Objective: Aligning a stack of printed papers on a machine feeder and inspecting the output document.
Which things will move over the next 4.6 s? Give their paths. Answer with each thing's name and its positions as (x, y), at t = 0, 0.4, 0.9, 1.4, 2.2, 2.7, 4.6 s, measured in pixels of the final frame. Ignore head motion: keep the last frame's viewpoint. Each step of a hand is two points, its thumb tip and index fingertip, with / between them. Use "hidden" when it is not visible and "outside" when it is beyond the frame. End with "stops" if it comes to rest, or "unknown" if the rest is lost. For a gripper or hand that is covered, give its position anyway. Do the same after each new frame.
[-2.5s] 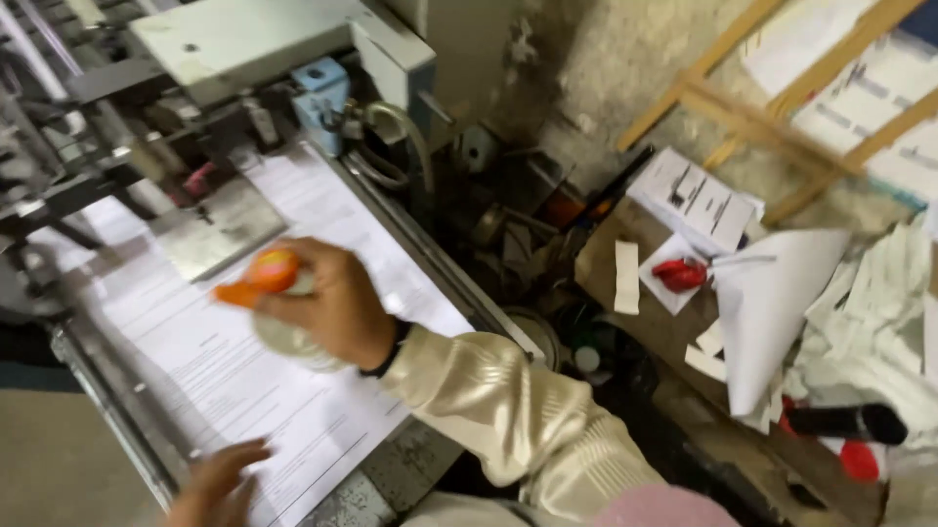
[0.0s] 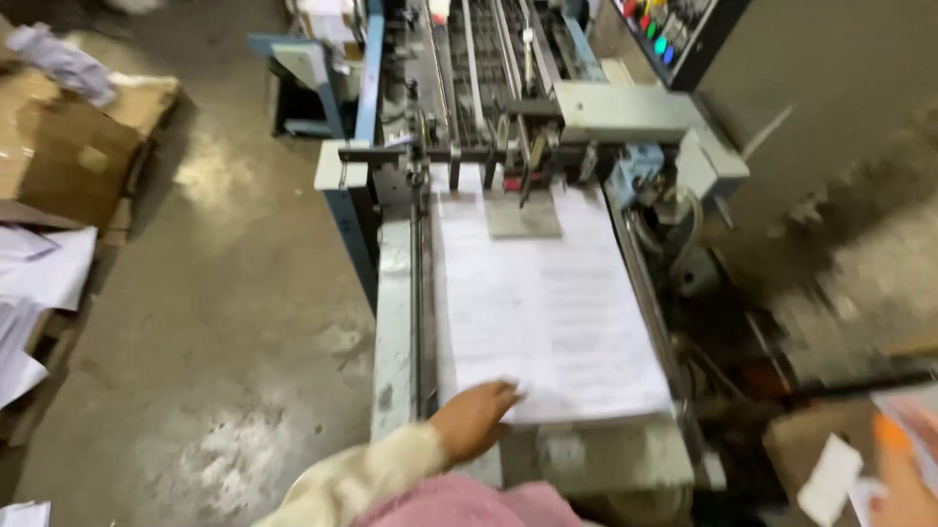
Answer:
clear plastic bottle with orange cap: hidden hidden hidden hidden (890, 488) (890, 488) (729, 302)
left hand: (511, 421)/(527, 392) (512, 403)/(534, 376) (526, 405)/(537, 383) (552, 410)/(552, 376) (537, 411)/(567, 380) (546, 431)/(573, 410) (558, 433)/(565, 389)
right hand: (892, 383)/(900, 369) (609, 209)/(613, 164) (633, 61)/(635, 42) (588, 174)/(592, 146) (638, 376)/(673, 327) (628, 383)/(670, 328) (791, 268)/(789, 222)

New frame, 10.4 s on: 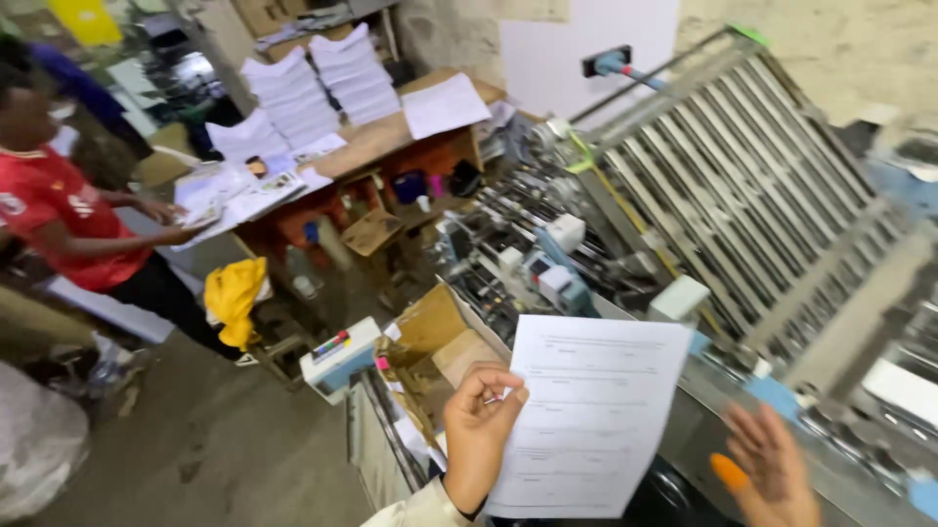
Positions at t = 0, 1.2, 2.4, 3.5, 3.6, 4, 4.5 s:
folded printed paper sheet: (589, 417) (653, 450) (651, 497) (793, 498) (797, 503) outside outside
left hand: (525, 392)/(517, 388) outside/(686, 523) (670, 516)/outside (537, 334)/(544, 365) (540, 332)/(547, 363) (574, 320)/(578, 349) (647, 321)/(649, 349)
right hand: (739, 462)/(749, 409) outside outside/(699, 499) outside outside outside outside

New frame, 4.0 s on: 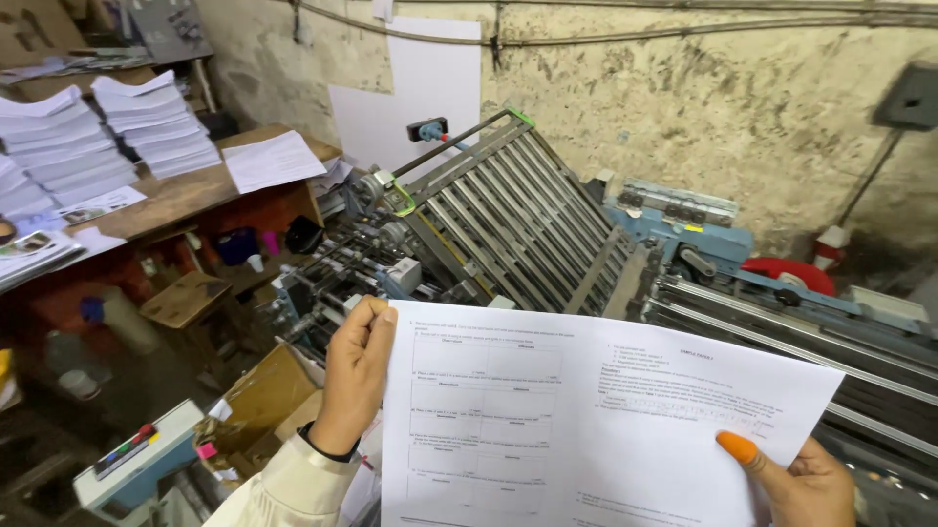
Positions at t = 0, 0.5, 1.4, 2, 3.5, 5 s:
folded printed paper sheet: (586, 425) (634, 441) (695, 415) (749, 396) (805, 379) (708, 448)
left hand: (390, 311)/(396, 336) (443, 302)/(449, 325) (538, 366)/(527, 317) (559, 340)/(557, 335) (625, 305)/(624, 294) (543, 400)/(536, 382)
right hand: (728, 442)/(749, 415) (790, 477)/(814, 449) (862, 458)/(879, 427) outside outside (916, 522)/outside

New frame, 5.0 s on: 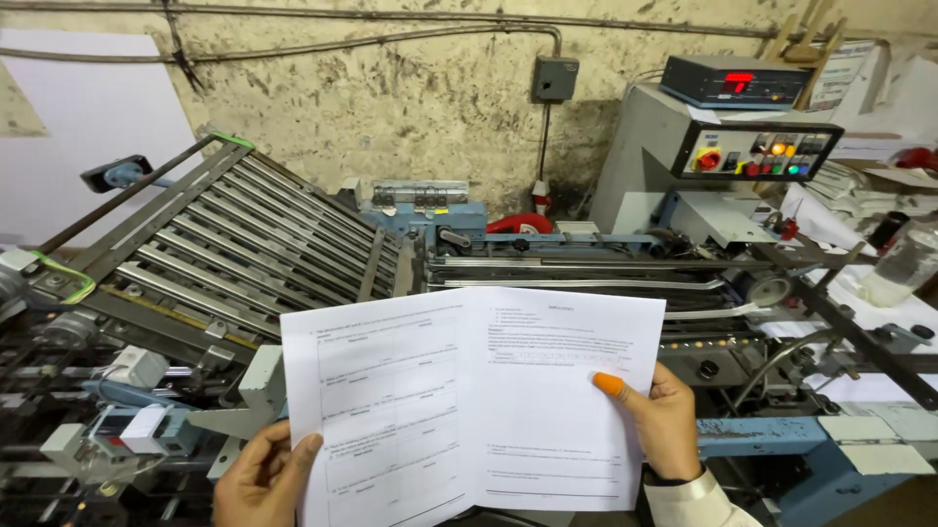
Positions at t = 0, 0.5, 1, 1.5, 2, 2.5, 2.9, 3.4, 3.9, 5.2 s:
folded printed paper sheet: (472, 403) (478, 416) (465, 407) (442, 436) (444, 442) (445, 445) (442, 438) (422, 444) (411, 448) outside
left hand: (317, 440)/(307, 424) (379, 456)/(354, 422) (454, 468)/(458, 460) (423, 462)/(449, 437) (429, 460)/(450, 451) (432, 465)/(453, 446) (465, 489)/(484, 435) (501, 490)/(512, 436) (492, 485)/(499, 430) outside
right hand: (600, 382)/(612, 354) (584, 420)/(586, 384) (470, 504)/(470, 439) (443, 521)/(457, 441) (439, 525)/(451, 447) outside/(465, 436) (504, 464)/(540, 400) (508, 456)/(542, 383) (501, 457)/(534, 383) outside/(262, 502)

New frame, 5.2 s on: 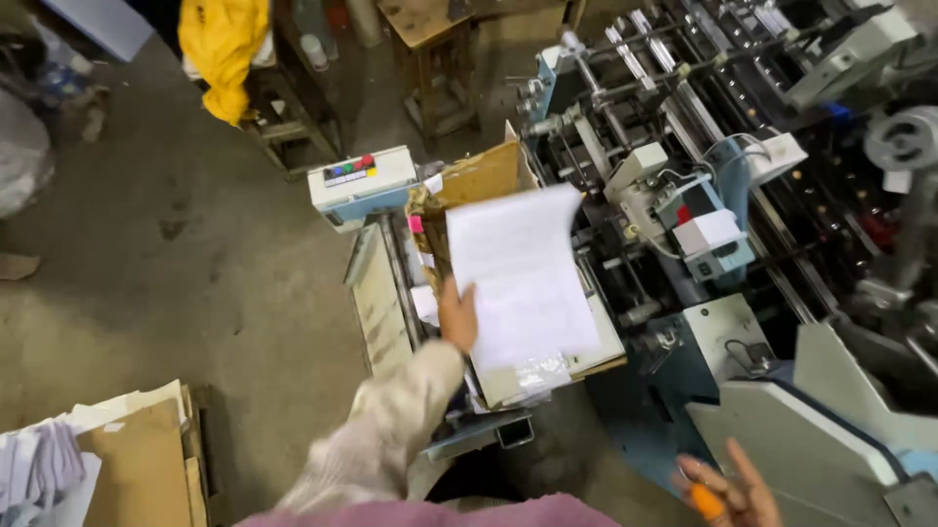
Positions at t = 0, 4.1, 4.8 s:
left hand: (475, 281)/(471, 266) outside outside

